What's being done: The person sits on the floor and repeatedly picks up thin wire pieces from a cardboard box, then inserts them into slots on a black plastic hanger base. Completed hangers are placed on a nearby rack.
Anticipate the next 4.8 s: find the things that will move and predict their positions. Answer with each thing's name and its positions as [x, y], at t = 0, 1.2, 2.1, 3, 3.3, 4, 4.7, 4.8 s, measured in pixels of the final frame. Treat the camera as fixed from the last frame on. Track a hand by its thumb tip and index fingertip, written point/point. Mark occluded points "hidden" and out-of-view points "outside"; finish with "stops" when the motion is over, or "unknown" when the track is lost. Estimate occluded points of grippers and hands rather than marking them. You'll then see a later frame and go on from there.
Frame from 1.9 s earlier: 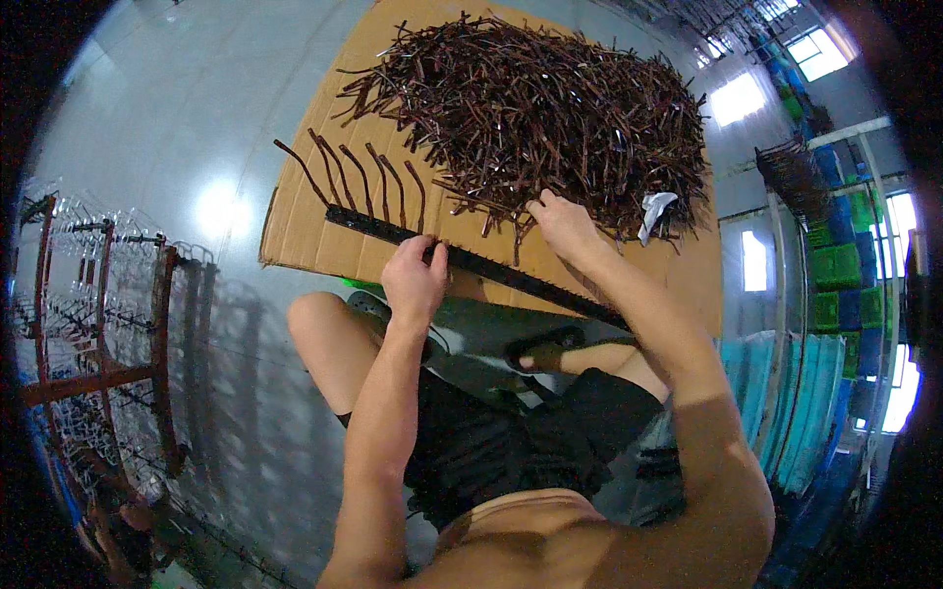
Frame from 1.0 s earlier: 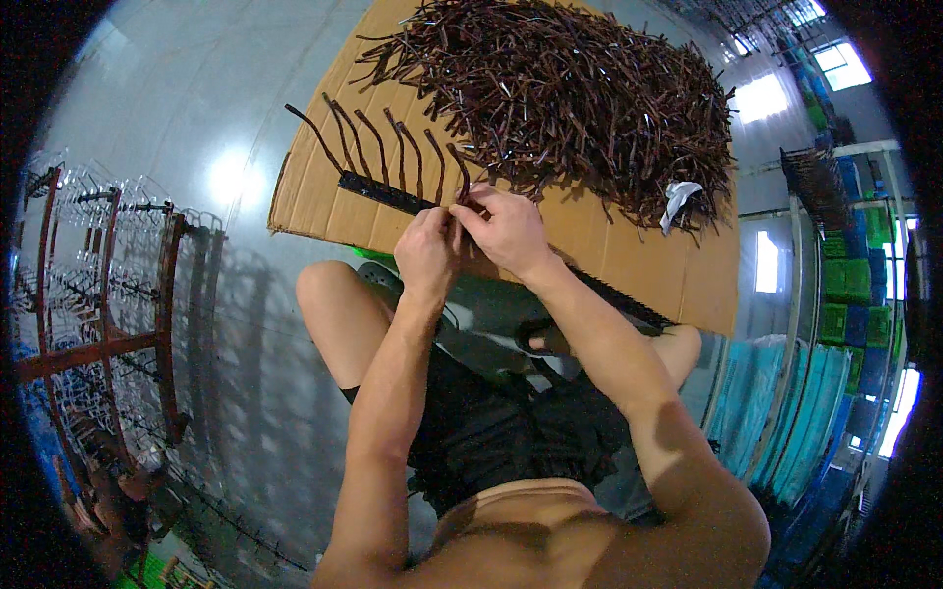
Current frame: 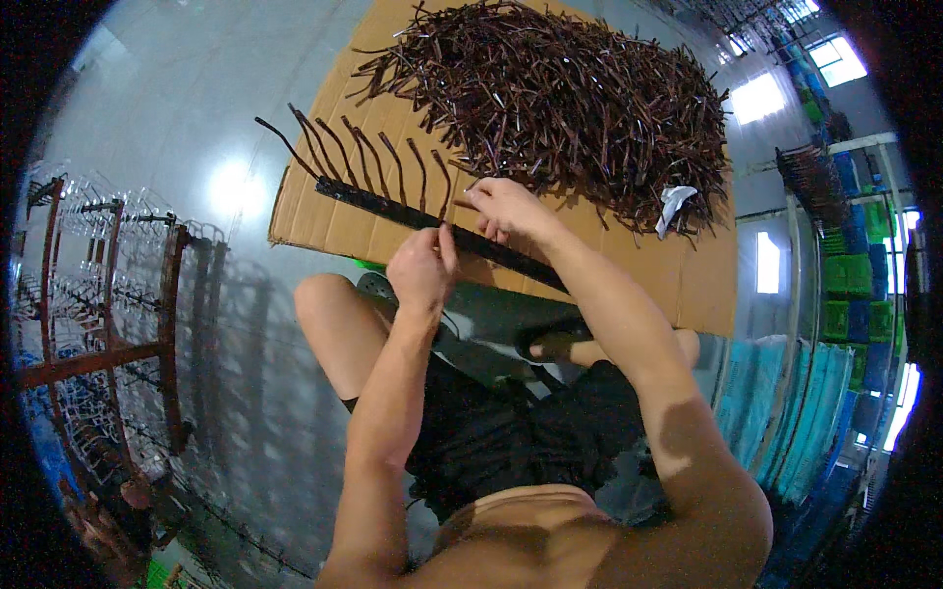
long black slotted hanger base: [469, 241] [471, 243] [450, 236] [435, 231] stops
thin curved brown piece: [423, 174] [426, 170] [393, 156] [362, 146] [360, 150] [381, 157] hidden hidden
thin curved brown piece: [446, 181] [450, 181] [417, 163] [383, 155] [381, 158] [403, 165] hidden hidden
thin curved brown piece: [467, 205] [476, 197] [439, 172] [406, 164] [403, 167] [425, 174] hidden hidden
thin curved brown piece: hidden hidden [477, 187] [427, 171] [424, 176] hidden hidden hidden
thin curved brown piece: hidden hidden hidden [468, 181] [467, 184] [463, 193] [440, 177] [428, 173]
left hand: [451, 228]/[443, 233] [464, 232]/[454, 231] [447, 229]/[439, 224] [433, 224]/[428, 221] [437, 226]/[427, 222] [438, 225]/[431, 223] [427, 222]/[421, 224] [425, 218]/[418, 223]
right hand: [471, 197]/[473, 205] [471, 224]/[469, 215] [459, 204]/[462, 200] [478, 191]/[485, 179] [465, 193]/[476, 199] [454, 206]/[455, 201] [461, 195]/[460, 177] [492, 177]/[489, 162]

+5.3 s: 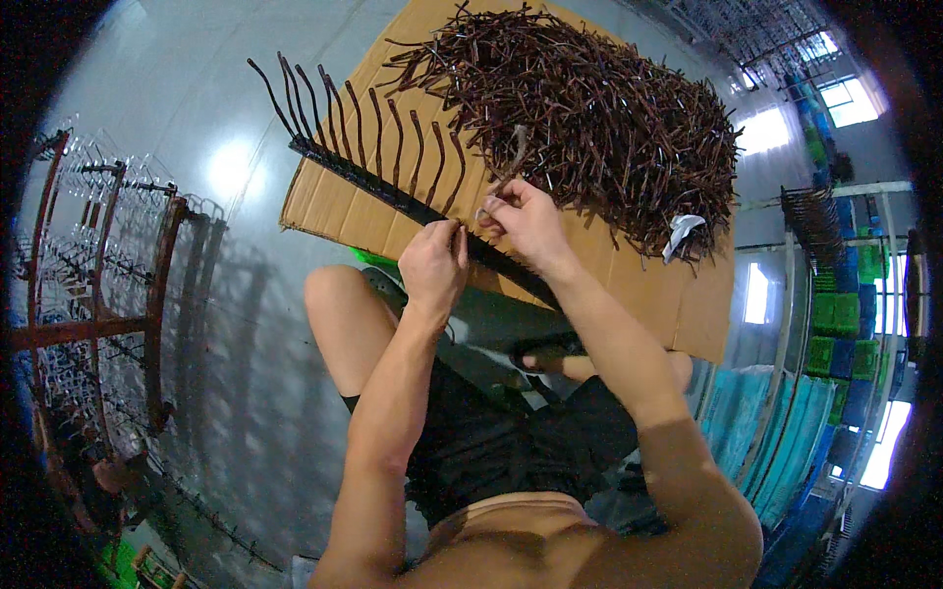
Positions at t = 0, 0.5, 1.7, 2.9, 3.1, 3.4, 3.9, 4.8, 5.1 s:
long black slotted hanger base: [439, 224] [437, 225] [429, 221] [457, 236] [470, 230] [484, 218] [474, 217] [462, 216] [462, 216]
thin curved brown piece: [511, 171] [488, 200] [454, 176] hidden hidden hidden hidden hidden hidden
thin curved brown piece: hidden hidden [500, 194] [464, 185] [480, 192] hidden hidden hidden hidden
thin curved brown piece: hidden hidden hidden hidden [617, 178] [557, 210] [512, 200] hidden hidden
left hand: [461, 228]/[454, 224] [458, 230]/[452, 230] [458, 233]/[452, 230] [473, 240]/[462, 232] [495, 241]/[487, 235] [519, 237]/[514, 233] [504, 231]/[493, 227] [496, 237]/[489, 228] [492, 237]/[488, 234]
right hand: [486, 202]/[483, 203] [471, 215]/[473, 212] [473, 217]/[478, 206] [617, 170]/[633, 167] [601, 183]/[604, 181] [538, 222]/[540, 216] [557, 188]/[556, 174] [509, 222]/[513, 217] [504, 225]/[509, 223]

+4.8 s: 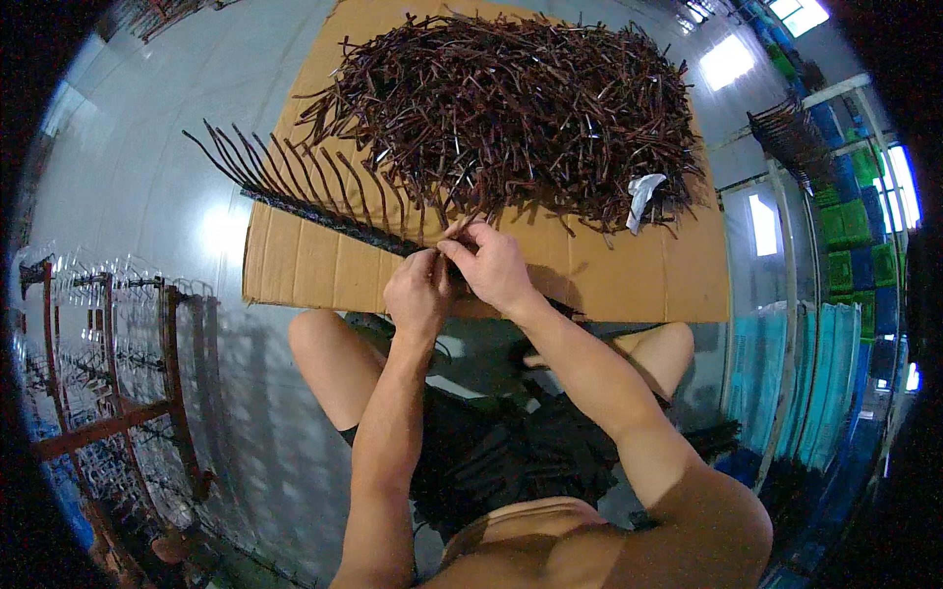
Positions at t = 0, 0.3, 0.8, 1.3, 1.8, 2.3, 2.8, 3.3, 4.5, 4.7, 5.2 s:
long black slotted hanger base: [404, 247] [404, 248] [400, 245] [390, 249] [390, 248] [391, 251] [383, 245] [373, 245] [366, 244] [359, 242] [358, 240]
thin curved brown piece: [464, 225] [453, 230] [439, 221] [417, 218] hidden hidden hidden hidden hidden hidden hidden
thin curved brown piece: hidden hidden hidden [508, 216] [456, 234] [424, 226] [409, 215] hidden hidden hidden hidden
thin curved brown piece: hidden hidden hidden hidden hidden hidden hidden [478, 215] [424, 223] [397, 215] [402, 216]
left hand: [442, 259]/[434, 251] [439, 259]/[435, 257] [435, 254]/[428, 254] [434, 262]/[425, 256] [434, 265]/[429, 255] [426, 261]/[422, 262] [428, 260]/[416, 255] [431, 260]/[419, 258] [422, 262]/[416, 265] [410, 258]/[403, 260] [421, 260]/[414, 258]
right hand: [445, 244]/[451, 236] [441, 248]/[449, 242] [444, 243]/[450, 234] [489, 220]/[493, 224] [440, 252]/[441, 246] [431, 256]/[434, 247] [515, 199]/[515, 181] [498, 225]/[491, 212] [419, 256]/[425, 241] [436, 214]/[437, 208] [447, 229]/[446, 226]

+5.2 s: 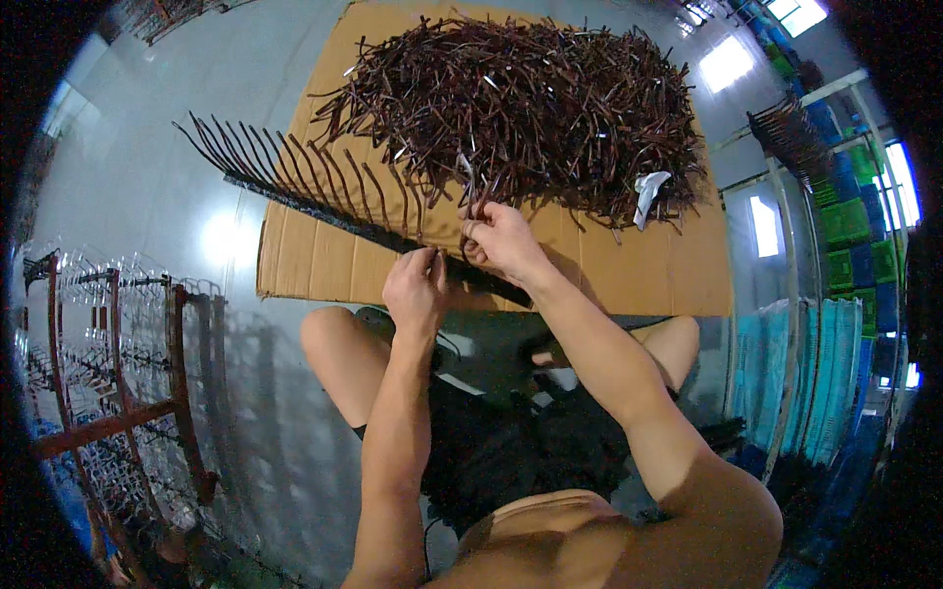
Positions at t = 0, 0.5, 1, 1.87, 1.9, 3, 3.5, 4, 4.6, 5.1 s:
long black slotted hanger base: [376, 234] [368, 231] [381, 233] [370, 230] [369, 228] [366, 228] [375, 228] [354, 227] [360, 226] [351, 221]
thin curved brown piece: [477, 209] [470, 224] [443, 217] hidden hidden hidden hidden hidden hidden hidden
thin curved brown piece: hidden hidden hidden [479, 228] [477, 227] [443, 221] hidden hidden hidden hidden
thin curved brown piece: hidden hidden hidden hidden hidden [482, 228] [456, 223] [434, 220] hidden hidden
thin curved brown piece: hidden hidden hidden hidden hidden hidden hidden [484, 205] [449, 224] [440, 221]
left hand: [438, 254]/[432, 252] [441, 255]/[434, 257] [453, 262]/[444, 259] [456, 259]/[449, 258] [455, 259]/[449, 258] [457, 266]/[451, 260] [444, 261]/[437, 263] [451, 259]/[442, 257] [449, 261]/[439, 258] [457, 263]/[446, 260]
right hand: [464, 224]/[462, 221] [456, 235]/[466, 247] [494, 210]/[503, 176] [473, 238]/[465, 235] [472, 240]/[465, 236] [464, 245]/[466, 234] [466, 245]/[462, 229] [486, 200]/[489, 192] [454, 248]/[458, 236] [522, 208]/[527, 198]

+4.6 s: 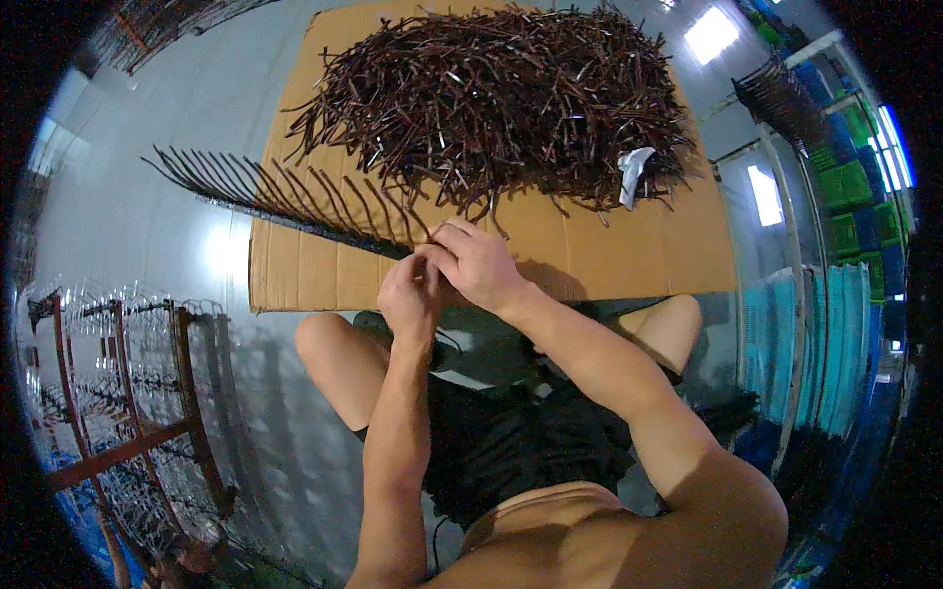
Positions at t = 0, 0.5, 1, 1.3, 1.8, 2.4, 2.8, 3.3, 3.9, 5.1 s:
long black slotted hanger base: [339, 236] [330, 232] [328, 233] [329, 231] [333, 237] [330, 234] [329, 231] [325, 232] stops
thin curved brown piece: hidden [500, 197] [463, 225] [461, 223] [565, 207] [708, 250] stops
thin curved brown piece: hidden hidden hidden hidden hidden hidden hidden hidden [462, 232] [438, 218]
left hand: [430, 261]/[421, 259] [438, 262]/[428, 260] [438, 260]/[431, 257] [439, 261]/[432, 259] [439, 262]/[428, 258] [428, 257]/[415, 258] [432, 258]/[420, 256] [436, 257]/[422, 252] [435, 258]/[428, 259] [454, 265]/[441, 259]
right hand: [430, 248]/[434, 235] [500, 199]/[505, 189] [447, 248]/[449, 239] [444, 245]/[444, 236] [566, 216]/[565, 223] [638, 211]/[642, 205] [574, 207]/[580, 199] [531, 228]/[538, 214] [448, 245]/[451, 237] [457, 228]/[454, 225]

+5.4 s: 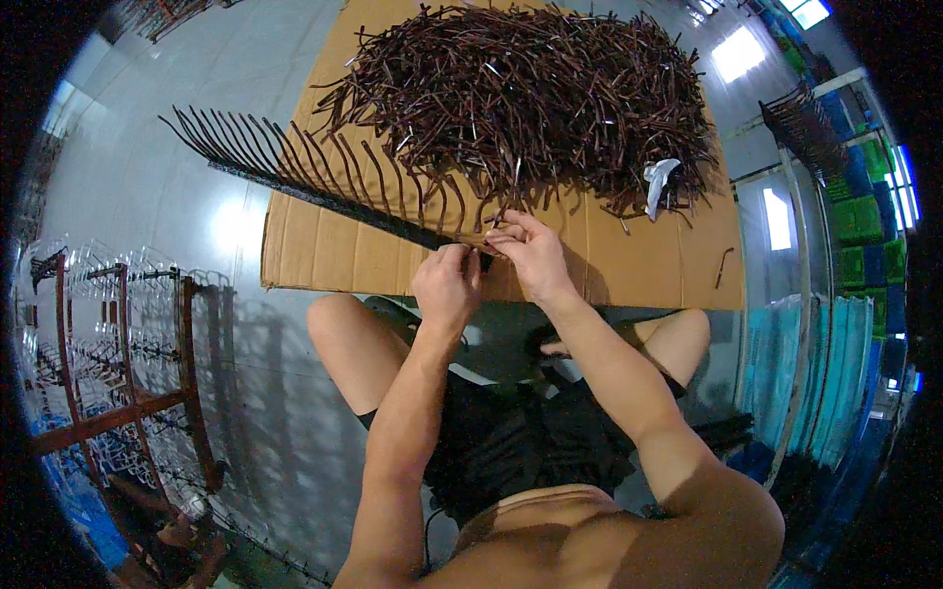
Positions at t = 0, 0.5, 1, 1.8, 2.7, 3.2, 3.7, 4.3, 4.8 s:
long black slotted hanger base: [345, 208] [344, 209] [333, 211] [338, 209] [338, 208] [369, 226] [670, 255] [794, 218] [773, 162]
thin curved brown piece: [498, 221] [482, 222] [451, 210] [458, 210] hidden hidden hidden hidden hidden
thin curved brown piece: hidden hidden hidden [515, 217] [483, 224] hidden hidden hidden hidden
left hand: [474, 257]/[465, 248] [469, 256]/[464, 251] [455, 258]/[446, 256] [467, 259]/[459, 256] [466, 259]/[459, 260] [546, 287]/[528, 288] [445, 263]/[409, 246] [753, 213]/[755, 206] [749, 234]/[749, 233]
right hand: [491, 235]/[494, 222] [471, 247]/[479, 237] [448, 223]/[451, 232] [503, 232]/[507, 220] [470, 249]/[478, 236] [459, 298]/[443, 273] [722, 269]/[712, 255] [802, 221]/[798, 222] [782, 162]/[781, 164]

